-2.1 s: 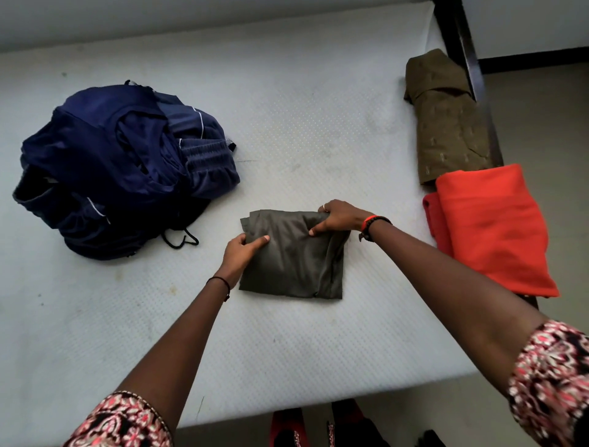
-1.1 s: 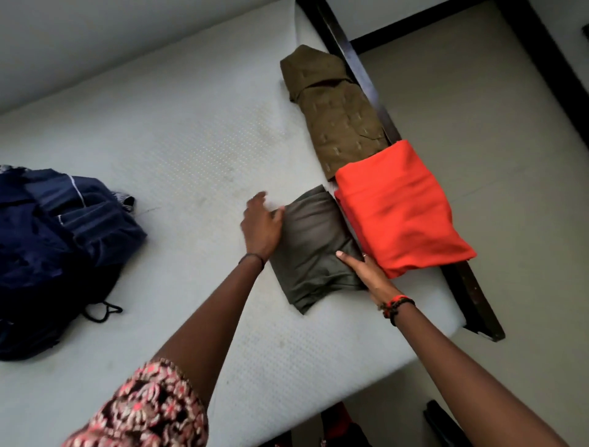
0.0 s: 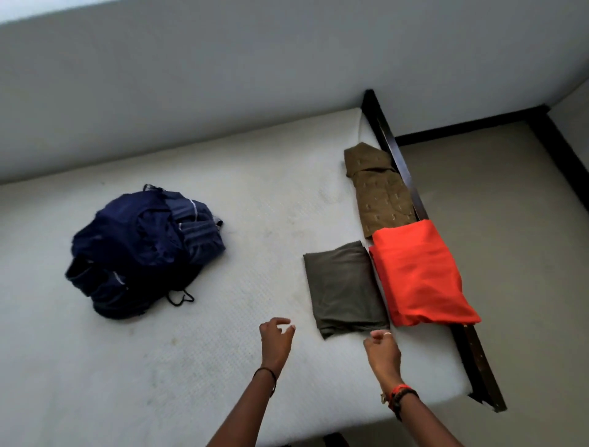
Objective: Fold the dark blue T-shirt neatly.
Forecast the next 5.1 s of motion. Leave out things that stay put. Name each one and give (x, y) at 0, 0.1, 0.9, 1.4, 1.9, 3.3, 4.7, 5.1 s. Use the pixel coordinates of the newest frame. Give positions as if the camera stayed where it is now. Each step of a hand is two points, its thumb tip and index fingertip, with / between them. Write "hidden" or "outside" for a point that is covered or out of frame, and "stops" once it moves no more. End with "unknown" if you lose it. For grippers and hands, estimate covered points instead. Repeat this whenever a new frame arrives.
dark blue T-shirt: (131, 232) (131, 232) (131, 232) (134, 233) (130, 229) hidden outside outside
left hand: (292, 329)/(290, 325) (280, 326)/(281, 324) (114, 295)/(124, 292) (117, 261)/(127, 255) (163, 260)/(170, 238) unknown
right hand: (367, 342)/(369, 338) (348, 338)/(348, 331) (173, 262)/(172, 262) (163, 261)/(167, 250) (171, 241)/(156, 246) unknown

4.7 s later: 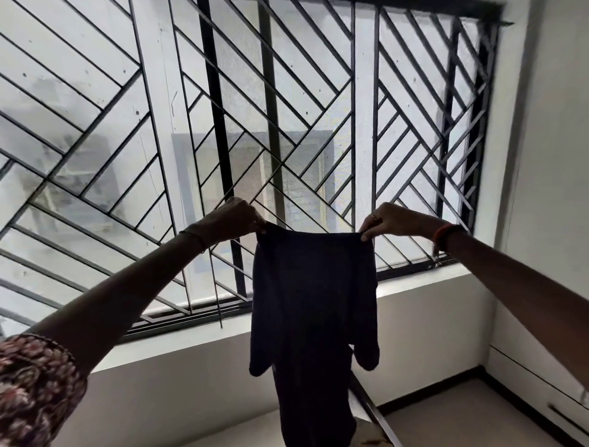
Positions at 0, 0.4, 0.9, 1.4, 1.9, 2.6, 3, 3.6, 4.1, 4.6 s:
dark blue T-shirt: (313, 327) (307, 319) (303, 311) (298, 337) (300, 349) (295, 348) (273, 326) (266, 297) (279, 301) (283, 301)
left hand: (265, 228)/(267, 226) (256, 219)/(265, 206) (240, 213)/(250, 211) (268, 240)/(271, 246) (288, 246)/(285, 245) (288, 229)/(289, 234) (273, 205)/(269, 212) (263, 182)/(258, 190) (263, 183)/(258, 190) (271, 180)/(266, 189)
right hand: (365, 240)/(362, 237) (361, 235)/(356, 217) (358, 206)/(354, 197) (319, 241)/(325, 236) (291, 241)/(294, 238) (294, 225)/(289, 219) (308, 277)/(303, 258) (317, 306)/(314, 299) (337, 292)/(331, 289) (349, 286)/(342, 285)

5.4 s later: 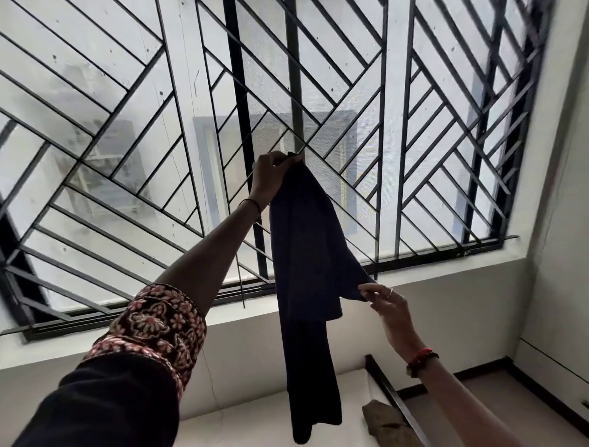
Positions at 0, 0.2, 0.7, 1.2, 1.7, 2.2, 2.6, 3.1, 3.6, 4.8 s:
dark blue T-shirt: (308, 286) (307, 282) (316, 270) (289, 287) (291, 297) (312, 321) (320, 338) (331, 366) (308, 385) (307, 441)
left hand: (299, 158)/(292, 167) (303, 155)/(296, 165) (303, 145)/(295, 156) (264, 158)/(259, 169) (246, 199)/(248, 202) (260, 216)/(259, 216) (266, 246)/(270, 243) (271, 279)/(274, 281) (258, 301)/(262, 303) outside
right hand: (364, 297)/(361, 287) (340, 318)/(353, 289) (335, 302)/(358, 278) (367, 283)/(365, 279) (420, 267)/(406, 254) (407, 268)/(421, 262) (417, 282)/(420, 276) (418, 296)/(412, 287) (402, 329)/(399, 324) outside

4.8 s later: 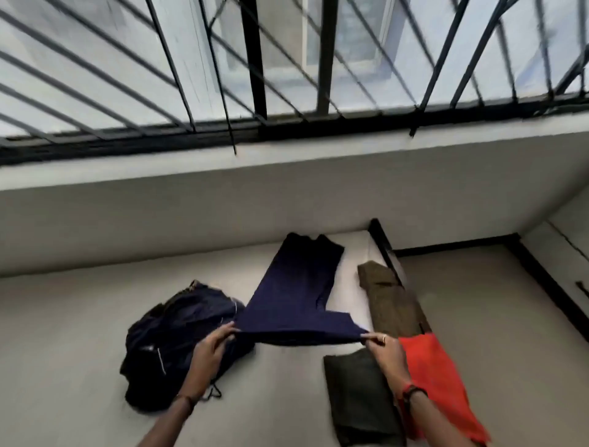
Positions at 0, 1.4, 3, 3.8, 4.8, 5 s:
dark blue T-shirt: (296, 300) (279, 347) (272, 415) (283, 414) (287, 403) (283, 415)
left hand: (228, 344)/(239, 332) outside (248, 433)/outside outside/(255, 442) outside/(260, 428) outside/(260, 446)
right hand: (366, 347)/(360, 342) (265, 333)/(266, 332) outside (290, 362)/(293, 358) outside/(298, 442) outside

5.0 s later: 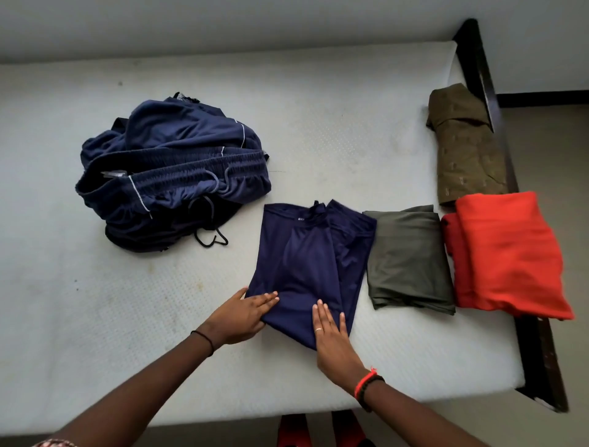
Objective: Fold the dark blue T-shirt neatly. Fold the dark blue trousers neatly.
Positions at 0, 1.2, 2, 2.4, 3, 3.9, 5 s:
dark blue T-shirt: (308, 269) (314, 272) (315, 278) (313, 274) (320, 282) (420, 262) (419, 247)
left hand: (265, 318)/(277, 296) (266, 286)/(290, 267) (289, 234)/(296, 230) (258, 274)/(262, 285) (312, 261)/(308, 254) (414, 237)/(413, 227) (377, 278)/(384, 277)
right hand: (332, 341)/(321, 310) (332, 321)/(326, 293) (365, 288)/(358, 278) (331, 267)/(338, 253) (321, 266)/(326, 261) (424, 279)/(418, 267) (447, 293)/(450, 275)

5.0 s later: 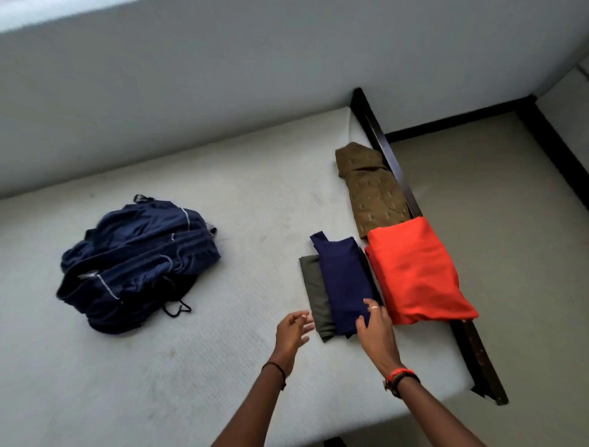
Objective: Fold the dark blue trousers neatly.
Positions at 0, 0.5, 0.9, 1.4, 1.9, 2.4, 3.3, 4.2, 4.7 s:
dark blue trousers with white piping: (140, 256) (140, 256) (140, 256) (141, 254) (135, 255) (98, 252) hidden hidden hidden
left hand: (303, 318)/(310, 316) (221, 343)/(230, 340) (157, 346)/(164, 349) (91, 313)/(86, 283) (68, 317)/(73, 307) outside/(17, 269) unknown
right hand: (362, 319)/(365, 302) (286, 332)/(281, 321) (207, 312)/(207, 314) (184, 254)/(180, 231) (188, 261)/(183, 248) (173, 203)/(165, 206) unknown

